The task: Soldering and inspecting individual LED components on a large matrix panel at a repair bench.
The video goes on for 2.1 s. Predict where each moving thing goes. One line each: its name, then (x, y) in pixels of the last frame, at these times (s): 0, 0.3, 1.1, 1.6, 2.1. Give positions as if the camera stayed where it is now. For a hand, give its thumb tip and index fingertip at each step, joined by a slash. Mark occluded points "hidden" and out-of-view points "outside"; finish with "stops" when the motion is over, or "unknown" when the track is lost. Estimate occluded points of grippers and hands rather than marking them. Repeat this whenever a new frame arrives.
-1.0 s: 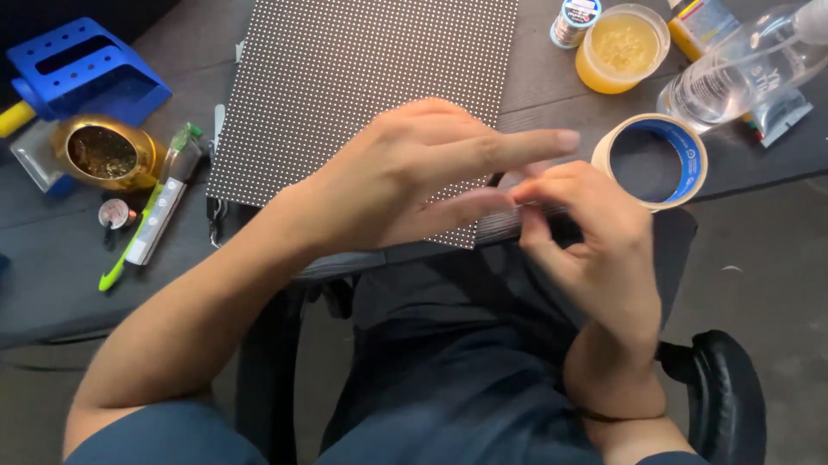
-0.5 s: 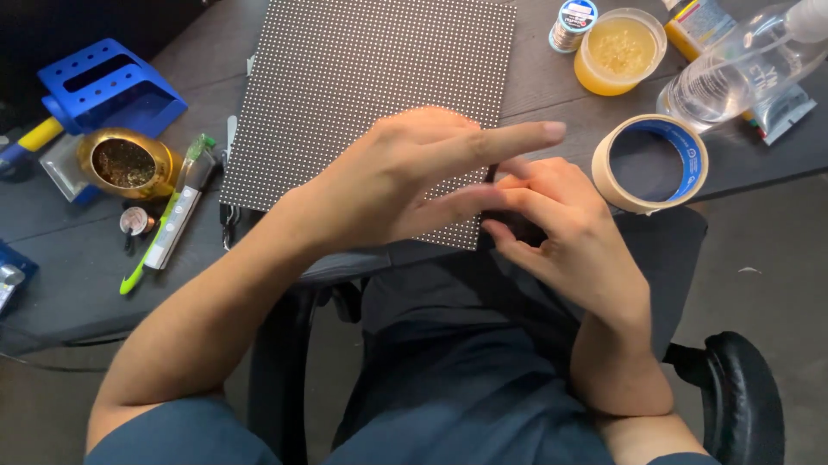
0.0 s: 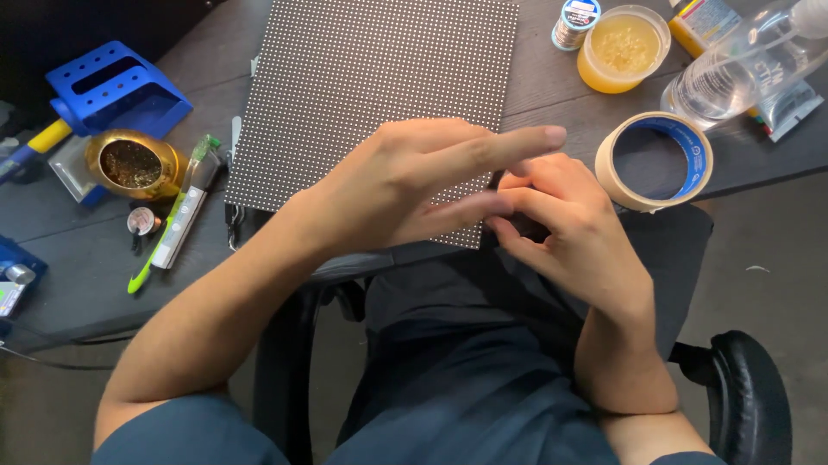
left hand: (513, 211)/(546, 142) (508, 200)/(546, 141) (505, 202)/(538, 140) (481, 197)/(517, 131) (440, 182)/(465, 128)

